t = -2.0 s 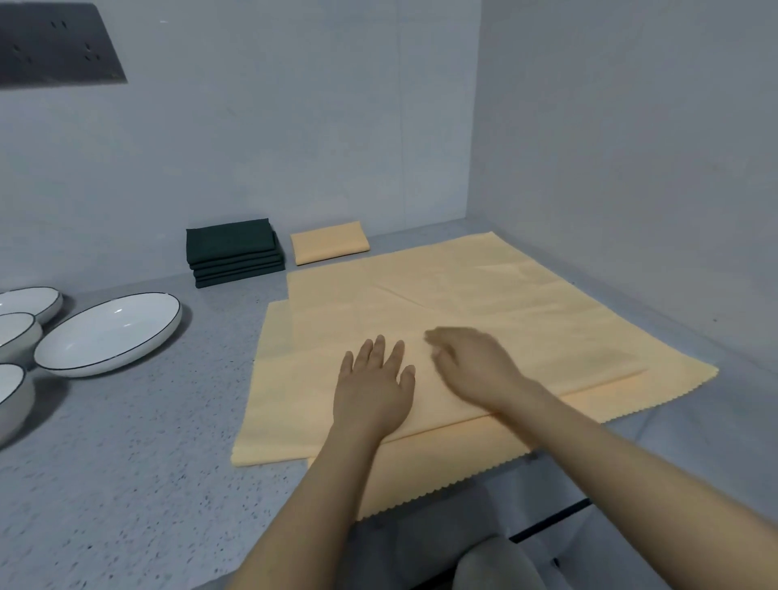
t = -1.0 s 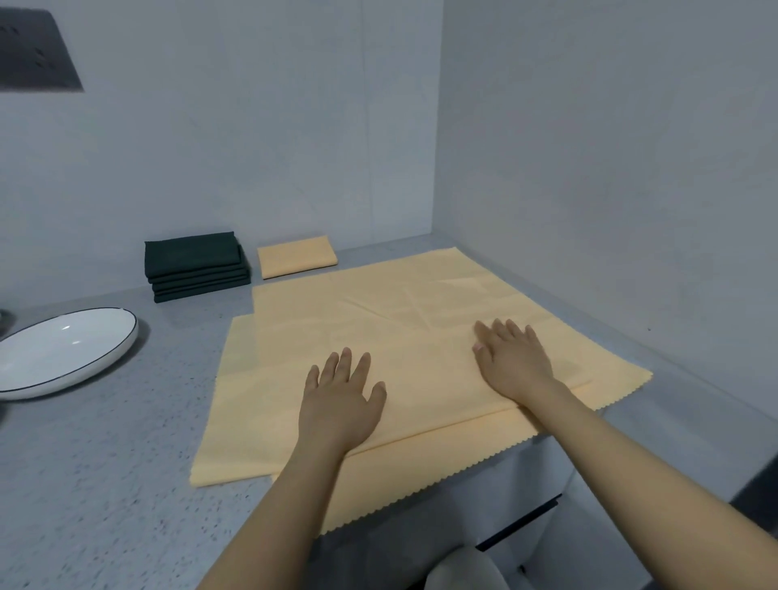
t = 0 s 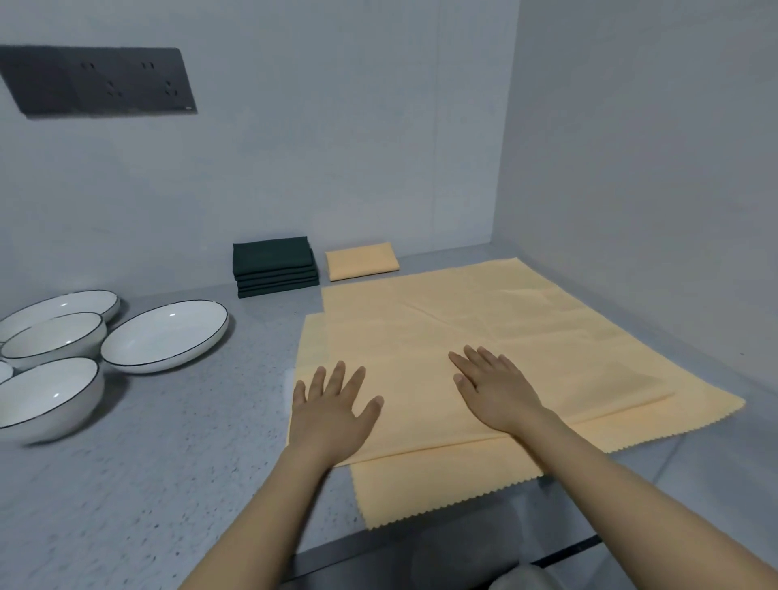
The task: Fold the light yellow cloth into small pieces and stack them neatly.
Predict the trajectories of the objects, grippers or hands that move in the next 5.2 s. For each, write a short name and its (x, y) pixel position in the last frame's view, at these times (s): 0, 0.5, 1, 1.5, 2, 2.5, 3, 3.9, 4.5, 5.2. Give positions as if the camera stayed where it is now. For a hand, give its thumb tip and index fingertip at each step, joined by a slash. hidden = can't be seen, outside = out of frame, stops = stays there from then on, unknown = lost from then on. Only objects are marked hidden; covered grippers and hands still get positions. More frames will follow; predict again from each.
light yellow cloth: (452, 355) (445, 351) (426, 361) (435, 354) (457, 375) (464, 389) (464, 392) (468, 393) (464, 390) (464, 386)
left hand: (379, 395)/(362, 362) (375, 320)/(379, 321) (369, 305)/(366, 300) (372, 301)/(364, 300) (373, 399)/(376, 401) (380, 443)/(382, 442) (380, 452)/(381, 450) (473, 375)/(456, 344) (466, 380)/(453, 347) (465, 378)/(454, 346)
right hand: (459, 373)/(451, 349) (449, 314)/(444, 304) (446, 293)/(446, 290) (467, 283)/(468, 285) (517, 382)/(516, 386) (530, 420)/(534, 425) (538, 432)/(531, 432) (533, 428)/(529, 430) (477, 350)/(464, 337) (555, 345)/(568, 328)

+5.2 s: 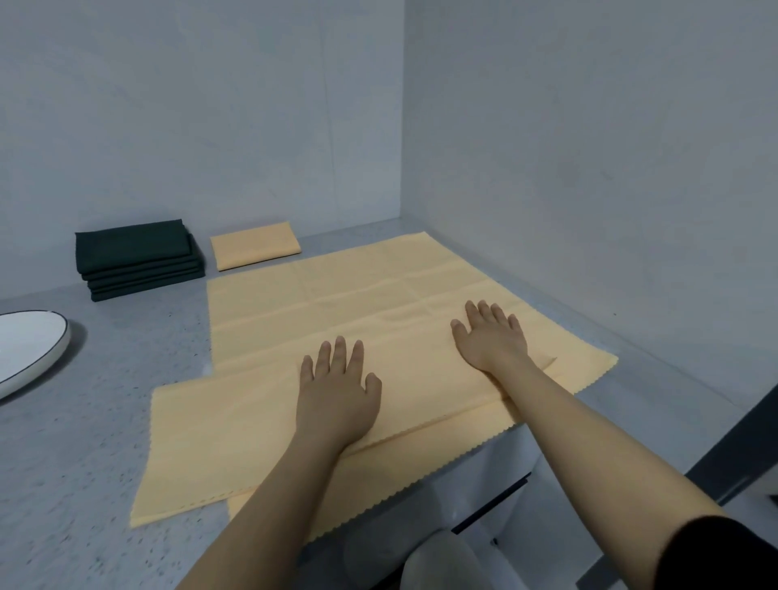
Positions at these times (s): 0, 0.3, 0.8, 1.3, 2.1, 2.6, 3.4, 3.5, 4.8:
light yellow cloth: (371, 375) (371, 378) (366, 385) (369, 383) (381, 381) (393, 374) (434, 362) (434, 364) (396, 360)
left hand: (368, 369)/(357, 335) (369, 367)/(357, 334) (291, 386)/(279, 351) (218, 397)/(222, 372) (193, 416)/(180, 425) (245, 328)/(232, 340) (399, 334)/(391, 351) (373, 331)/(378, 340) (340, 339)/(347, 335)
right hand: (459, 321)/(472, 301) (398, 342)/(381, 317) (385, 356)/(372, 333) (372, 364)/(349, 338) (289, 426)/(283, 355) (304, 457)/(297, 363) (410, 363)/(406, 354) (409, 381)/(406, 354) (414, 373)/(389, 363)

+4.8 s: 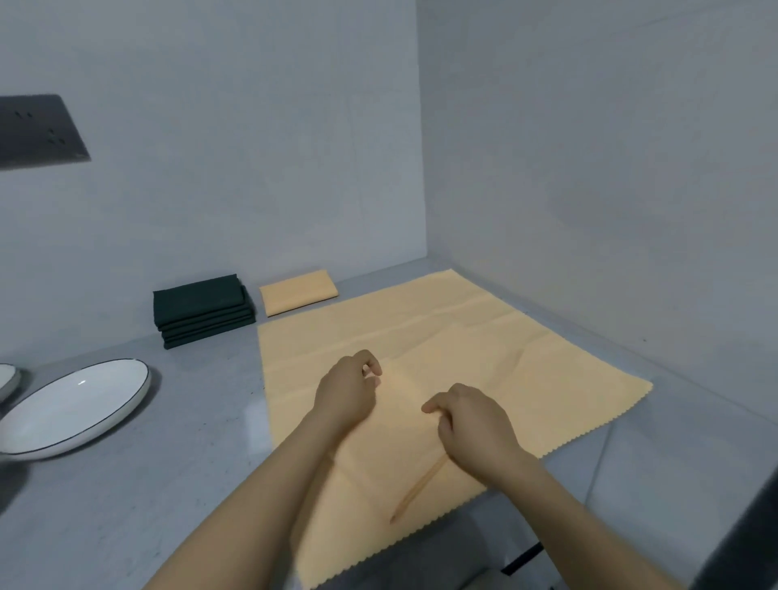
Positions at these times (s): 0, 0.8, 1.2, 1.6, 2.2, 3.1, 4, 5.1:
light yellow cloth: (425, 395) (333, 423) (331, 417) (333, 419) (338, 418) (335, 401) (343, 448) (339, 457)
left hand: (373, 377)/(379, 373) (278, 429)/(278, 425) (323, 442)/(320, 412) (332, 456)/(323, 414) (294, 408)/(307, 403) (286, 394)/(281, 394) (292, 427)/(299, 409) (330, 446)/(309, 408)
right hand: (444, 407)/(420, 398) (369, 400)/(348, 406) (345, 446)/(337, 416) (352, 458)/(376, 406) (375, 398)/(358, 397) (375, 379)/(379, 375) (367, 406)/(365, 389) (352, 435)/(355, 395)

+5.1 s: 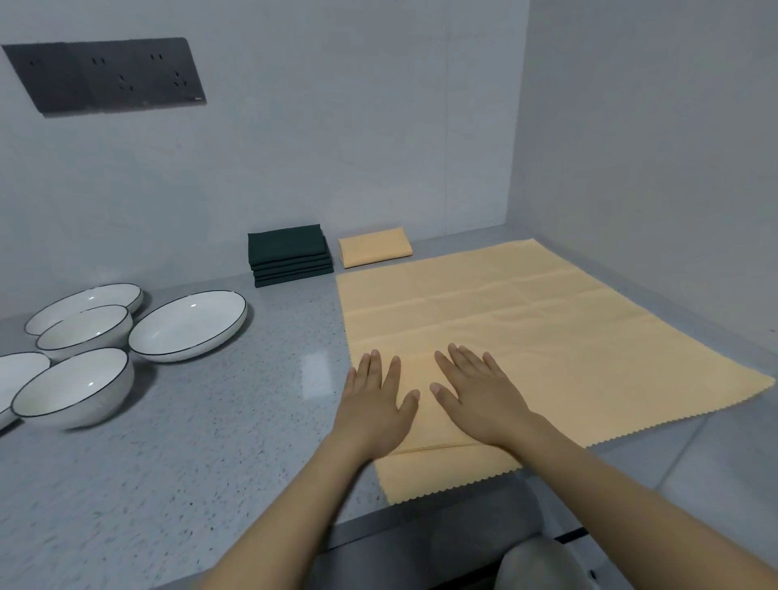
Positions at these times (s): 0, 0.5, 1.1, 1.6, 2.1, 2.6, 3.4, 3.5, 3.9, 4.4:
light yellow cloth: (419, 399) (425, 398) (421, 397) (420, 366) (424, 370) (422, 371) (382, 270) (381, 262) (372, 235) (377, 245)
left hand: (413, 387)/(392, 351) (423, 433)/(432, 402) (401, 408)/(403, 412) (386, 353)/(372, 354) (377, 342)/(375, 350) (379, 344)/(368, 345) (347, 268)/(336, 256) (352, 266)/(348, 263) (359, 239)/(347, 234) (371, 247)/(357, 249)
right hand: (434, 380)/(438, 345) (441, 451)/(426, 428) (443, 418)/(448, 407) (457, 343)/(485, 359) (465, 340)/(476, 341) (462, 345)/(463, 336) (429, 248)/(430, 249) (420, 242)/(420, 245) (396, 231)/(399, 219) (395, 240)/(397, 232)

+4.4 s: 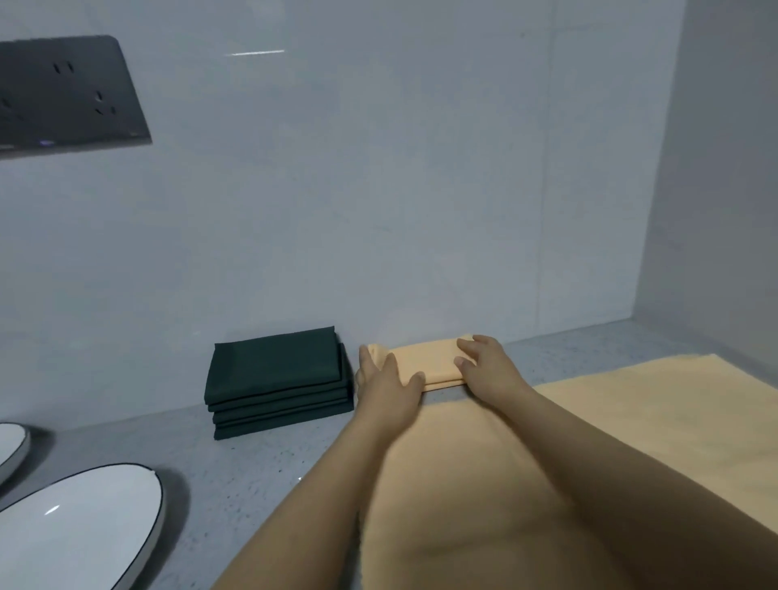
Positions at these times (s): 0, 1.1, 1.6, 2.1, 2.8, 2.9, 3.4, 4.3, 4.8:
light yellow cloth: (644, 474) (644, 474) (644, 474) (644, 474) (644, 474) (644, 474) (631, 486) (629, 475) (589, 551)
left hand: (418, 368)/(394, 365) (418, 369)/(391, 361) (435, 372)/(408, 337) (492, 467)/(448, 401) unknown
right hand: (457, 353)/(460, 337) (454, 354)/(467, 341) (462, 360)/(463, 333) (497, 438)/(483, 396) unknown

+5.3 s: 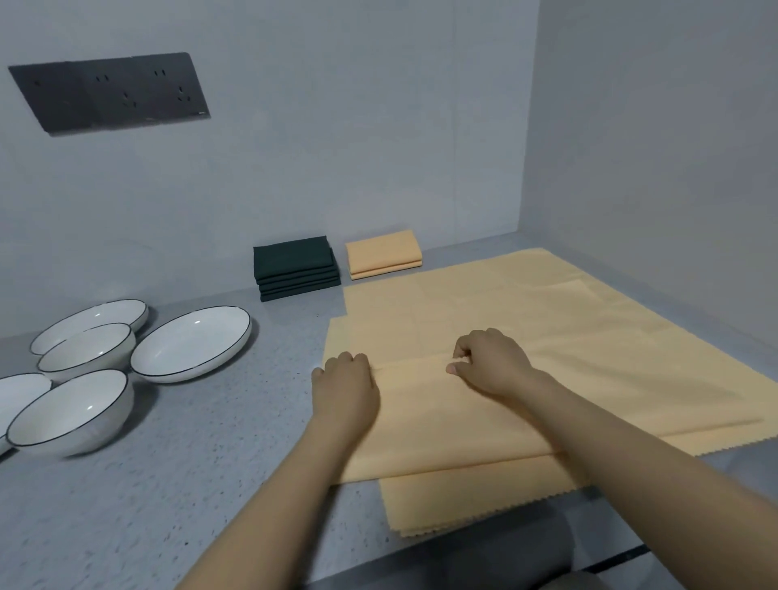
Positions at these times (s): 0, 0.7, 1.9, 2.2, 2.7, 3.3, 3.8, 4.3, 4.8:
light yellow cloth: (492, 371) (493, 374) (465, 368) (469, 365) (463, 365) (458, 370) (476, 361) (484, 361) (483, 372)
left hand: (360, 370)/(361, 370) (428, 388)/(413, 355) (452, 385)/(439, 353) (460, 383)/(466, 358) (488, 394)/(462, 359) (490, 397)/(465, 361) (477, 398)/(459, 361) (397, 414)/(381, 377) (398, 334)/(395, 335)
right hand: (446, 359)/(455, 354) (460, 351)/(461, 356) (570, 331)/(576, 337) (508, 372)/(493, 359) (542, 378)/(530, 350) (604, 360)/(599, 334) (505, 381)/(496, 352) (505, 382)/(496, 355) (482, 327)/(476, 313)

